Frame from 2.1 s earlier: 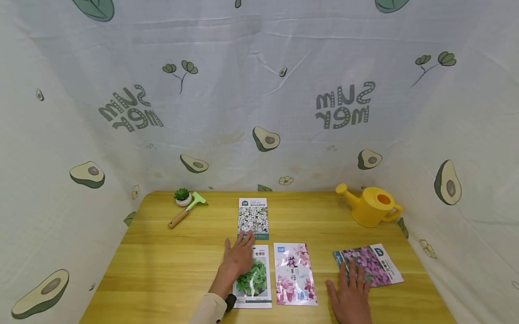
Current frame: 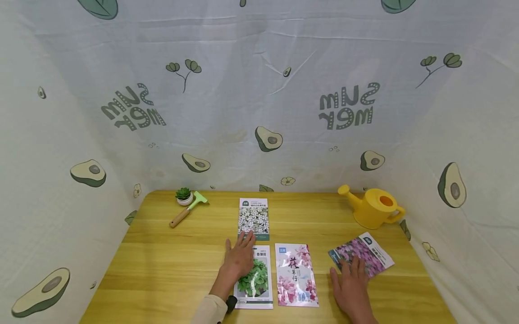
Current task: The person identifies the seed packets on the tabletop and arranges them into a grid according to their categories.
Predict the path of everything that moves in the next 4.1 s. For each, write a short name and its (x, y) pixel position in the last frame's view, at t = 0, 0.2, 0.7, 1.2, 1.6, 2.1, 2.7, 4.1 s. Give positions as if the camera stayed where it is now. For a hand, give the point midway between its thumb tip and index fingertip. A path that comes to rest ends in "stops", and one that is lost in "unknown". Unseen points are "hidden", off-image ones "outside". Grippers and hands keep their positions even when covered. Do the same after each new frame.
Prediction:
purple flower seed packet: (362, 257) (357, 253) (352, 248) (347, 243) (344, 240) (340, 236) (334, 231) (323, 225)
right hand: (348, 266) (354, 260) (350, 260) (347, 256) (346, 251) (343, 245) (338, 240) (329, 231)

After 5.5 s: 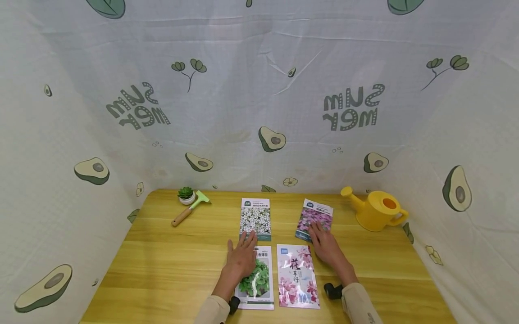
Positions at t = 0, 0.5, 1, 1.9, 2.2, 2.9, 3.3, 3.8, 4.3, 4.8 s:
purple flower seed packet: (314, 222) (309, 221) (306, 220) (299, 219) (296, 219) (293, 219) stops
right hand: (320, 229) (315, 228) (312, 227) (306, 226) (304, 226) (300, 226) (297, 228) stops

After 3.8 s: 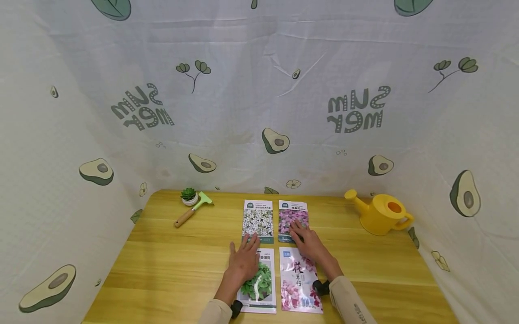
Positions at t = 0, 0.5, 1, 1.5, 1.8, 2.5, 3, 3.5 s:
right hand: (300, 231) (301, 231) (300, 232) (298, 234) (297, 233) (297, 232) (302, 235) (305, 243)

